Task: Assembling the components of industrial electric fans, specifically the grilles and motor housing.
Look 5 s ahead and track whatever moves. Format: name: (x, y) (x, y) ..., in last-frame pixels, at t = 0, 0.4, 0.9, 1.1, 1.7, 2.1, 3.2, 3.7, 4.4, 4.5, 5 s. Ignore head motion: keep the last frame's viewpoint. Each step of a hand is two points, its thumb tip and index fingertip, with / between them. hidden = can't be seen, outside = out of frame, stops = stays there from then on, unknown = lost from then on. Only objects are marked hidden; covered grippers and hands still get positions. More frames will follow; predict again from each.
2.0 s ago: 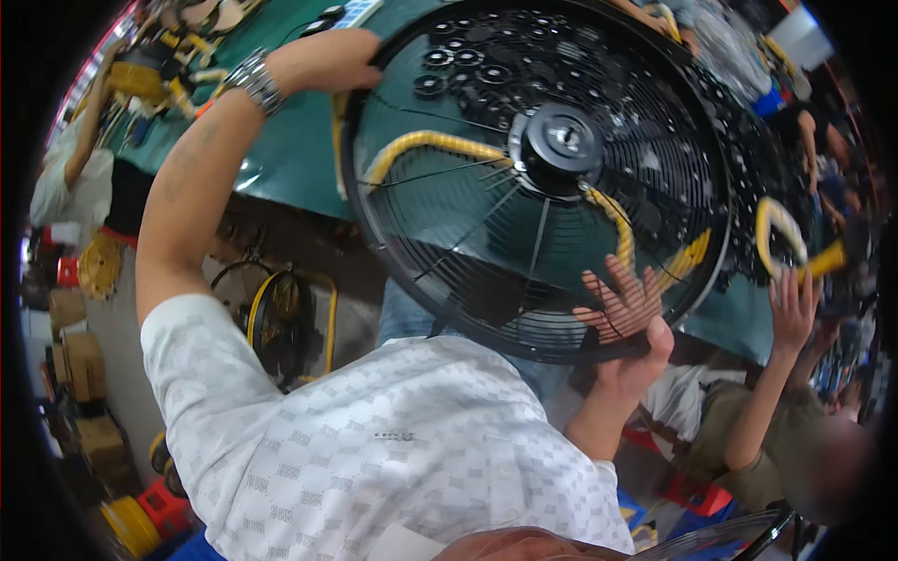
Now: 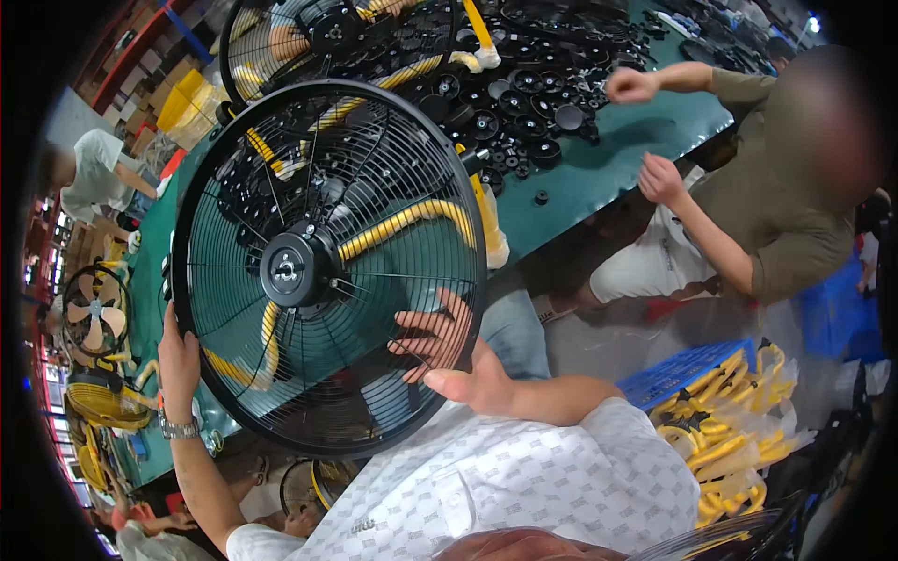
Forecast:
black round fan grille with motor: (317, 269) (322, 269) (326, 272) (324, 288) (326, 272) (317, 266) (310, 263) (325, 275) (330, 262) (341, 249) (336, 237)
yellow tubular fan stand: (351, 247) (351, 247) (351, 247) (351, 247) (365, 240) (364, 244) (363, 248) (374, 243) (379, 236) (393, 218) (410, 202)
black round locking knob: hidden hidden hidden hidden hidden hidden hidden hidden (538, 166) (537, 163) (563, 162)
left hand: (186, 330)/(169, 297) (329, 197)/(344, 131) (453, 178)/(466, 157) (442, 182)/(456, 163) (455, 186)/(469, 163) (437, 181)/(448, 158) (283, 254)/(278, 199) (176, 377)/(179, 361) (185, 342)/(183, 324) (194, 329)/(190, 310) (187, 292)/(164, 248)
right hand: (428, 381)/(439, 289) (427, 375)/(440, 288) (437, 368)/(439, 291) (504, 262)/(513, 212) (463, 190)/(462, 173) (470, 183)/(472, 176) (461, 192)/(465, 165) (455, 183)/(453, 165) (544, 138)/(540, 133) (553, 131)/(542, 125) (566, 193)/(570, 141)

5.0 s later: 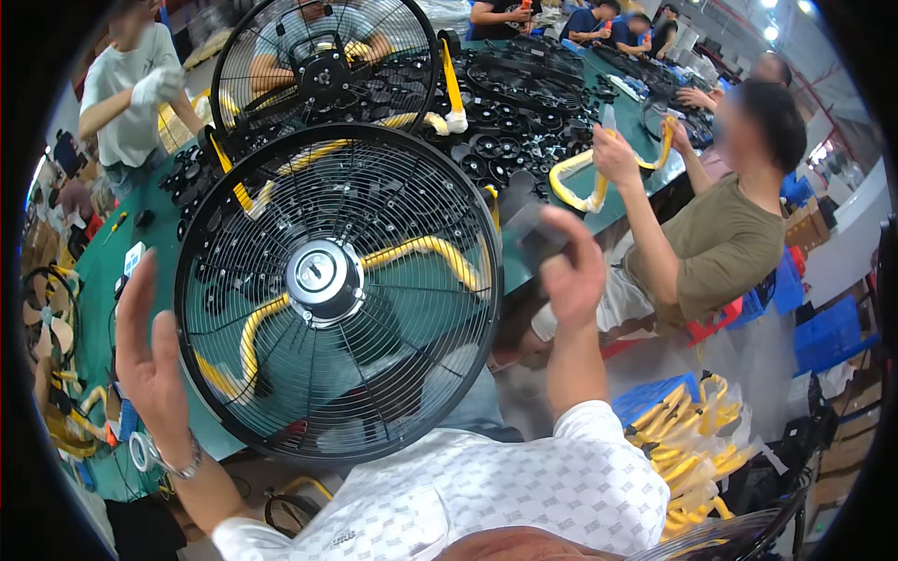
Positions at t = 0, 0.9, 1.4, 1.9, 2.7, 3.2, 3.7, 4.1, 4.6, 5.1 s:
black round locking knob: (533, 233) (503, 195) (504, 188) (501, 188) (502, 193) (503, 193) (507, 196) (492, 198) stops
black round locking knob: hidden hidden hidden hidden hidden hidden hidden hidden (122, 347) (169, 329)
left hand: (176, 320)/(152, 267) (512, 246)/(471, 212) (507, 248)/(475, 210) (505, 250)/(472, 216) (504, 251)/(469, 210) (504, 251)/(477, 209) (506, 253)/(475, 211) (461, 265)/(431, 213) (111, 314)/(121, 302) (145, 303)/(166, 295)
right hand: (534, 258)/(541, 215) (533, 171)/(509, 163) (531, 176)/(499, 160) (519, 212)/(494, 162) (520, 154)/(498, 188) (538, 167)/(510, 175) (549, 166)/(520, 176) (495, 149)/(499, 125) (199, 290)/(184, 265) (201, 325)/(186, 304)

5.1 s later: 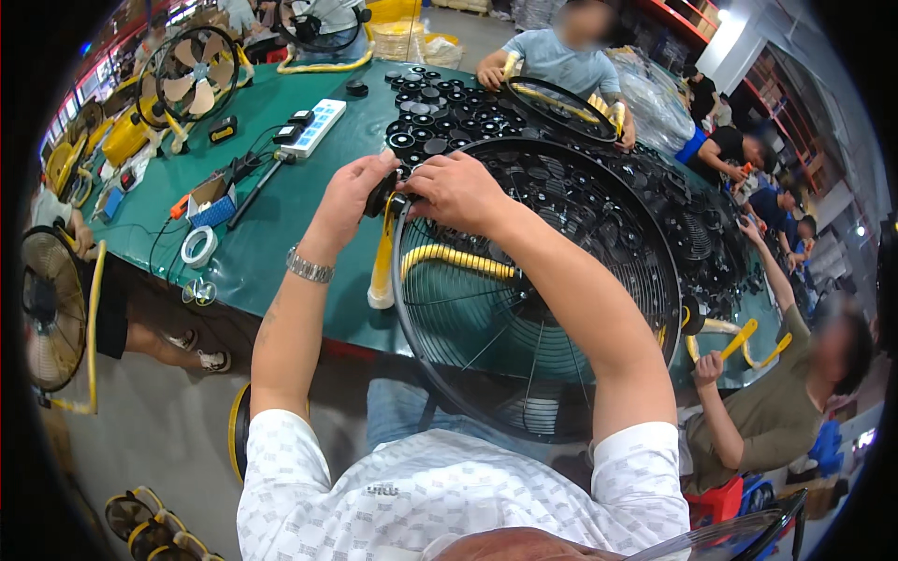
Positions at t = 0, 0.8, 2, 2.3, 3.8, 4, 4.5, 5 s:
black round locking knob: (379, 194) (382, 195) (376, 193) (380, 195) (364, 186) (360, 190) (367, 188) (369, 191)
left hand: (383, 155)/(398, 167) (380, 176)/(393, 156) (354, 210)/(350, 193) (377, 132)/(371, 135) (353, 181)/(369, 164) (350, 156)/(363, 141) (347, 181)/(363, 158) (360, 174)/(369, 174)
right hand: (409, 219)/(408, 191) (412, 216)/(411, 192) (410, 216)/(409, 192) (413, 215)/(413, 190) (671, 274)/(664, 288) (715, 294)/(719, 285) (666, 280)/(658, 290) (678, 293)/(672, 301)

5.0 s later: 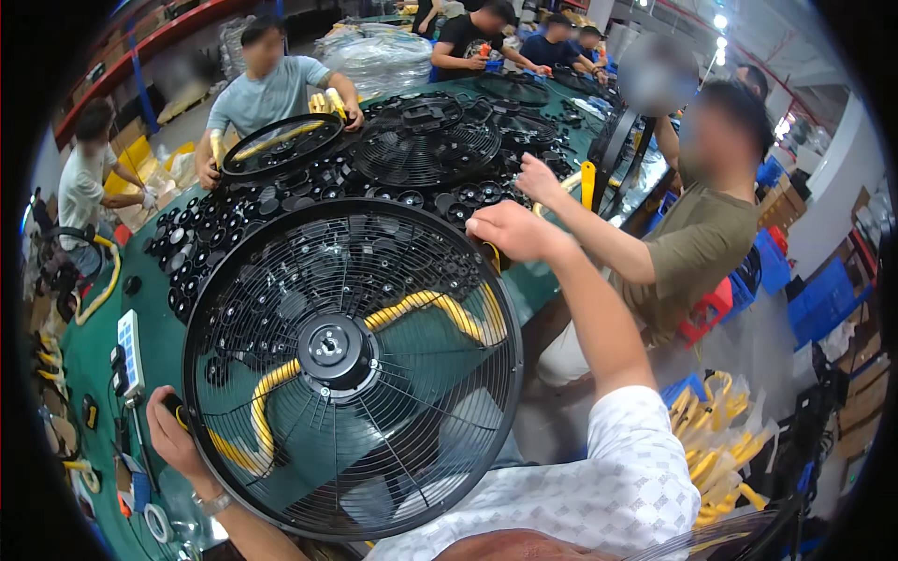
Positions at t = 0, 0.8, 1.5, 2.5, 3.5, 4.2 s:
left hand: (156, 410)/(164, 397) (159, 415)/(157, 392) (161, 414)/(157, 391) (166, 385)/(173, 390) (152, 413)/(151, 392) (149, 404)/(146, 386)
right hand: (468, 229)/(473, 238) (451, 225)/(463, 238) (451, 214)/(461, 229) (479, 235)/(476, 229) (460, 217)/(461, 215) (489, 221)/(477, 212)

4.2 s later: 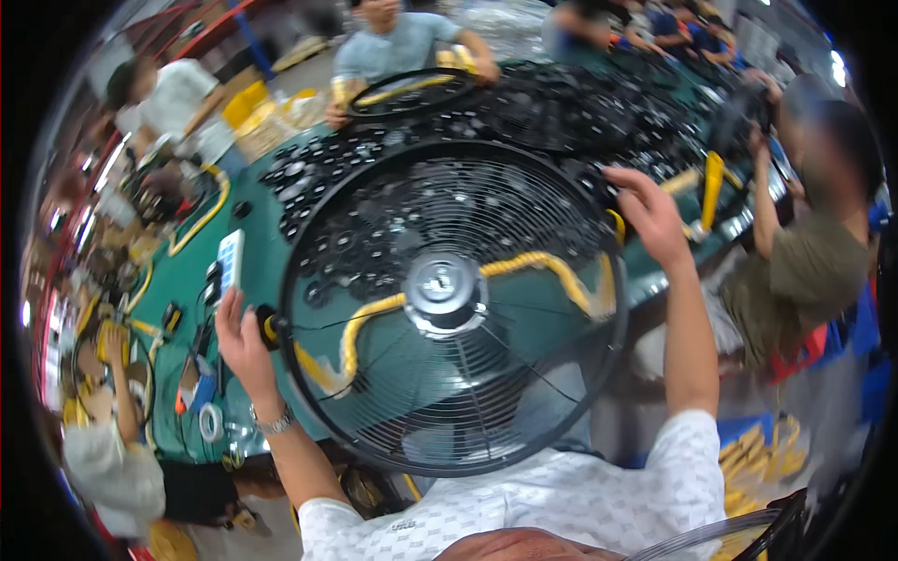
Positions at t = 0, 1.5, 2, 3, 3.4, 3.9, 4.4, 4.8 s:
left hand: (240, 309)/(241, 293) (259, 292)/(263, 288) (252, 302)/(255, 288) (252, 312)/(258, 299) (261, 307)/(273, 300) (261, 297)/(271, 301) (251, 295)/(261, 296) (253, 315)/(261, 300)
right hand: (623, 194)/(613, 184) (623, 202)/(618, 198) (627, 207)/(618, 196) (608, 184)/(607, 187) (616, 194)/(620, 206) (621, 201)/(612, 200) (626, 211)/(619, 194) (601, 194)/(604, 209)

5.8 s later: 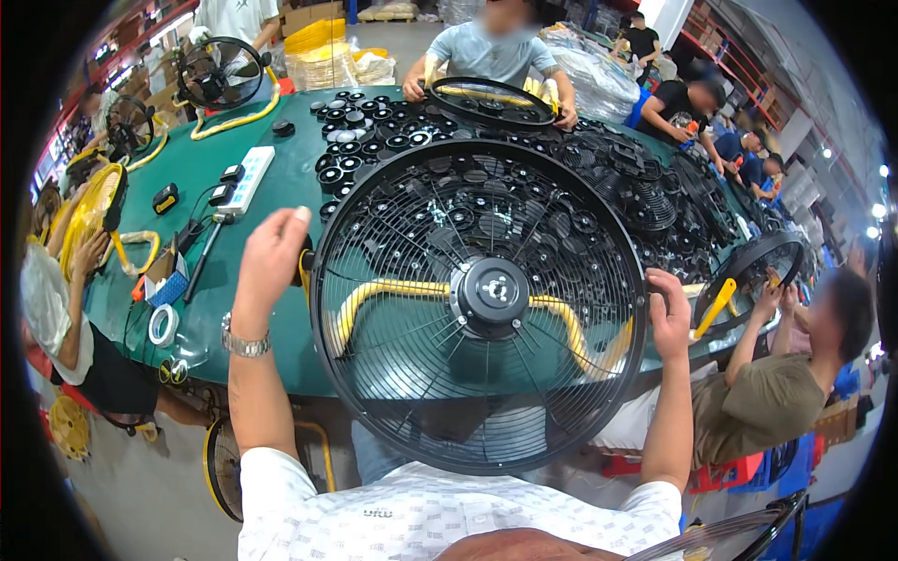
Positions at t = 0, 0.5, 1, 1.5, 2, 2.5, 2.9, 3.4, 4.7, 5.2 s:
left hand: (305, 218)/(304, 230) (290, 231)/(298, 218) (284, 244)/(300, 229) (284, 243)/(296, 234) (299, 226)/(308, 236) (304, 219)/(306, 236) (283, 231)/(297, 225) (287, 242)/(300, 230) (275, 249)/(291, 231) (291, 243)/(303, 235)
right hand: (653, 293)/(652, 279) (656, 285)/(652, 272) (653, 277)/(644, 278) (655, 272)/(645, 283) (660, 280)/(654, 281) (661, 293)/(657, 280) (649, 281)/(646, 277) (655, 273)/(646, 278) (662, 299)/(663, 287) (665, 304)/(667, 290)

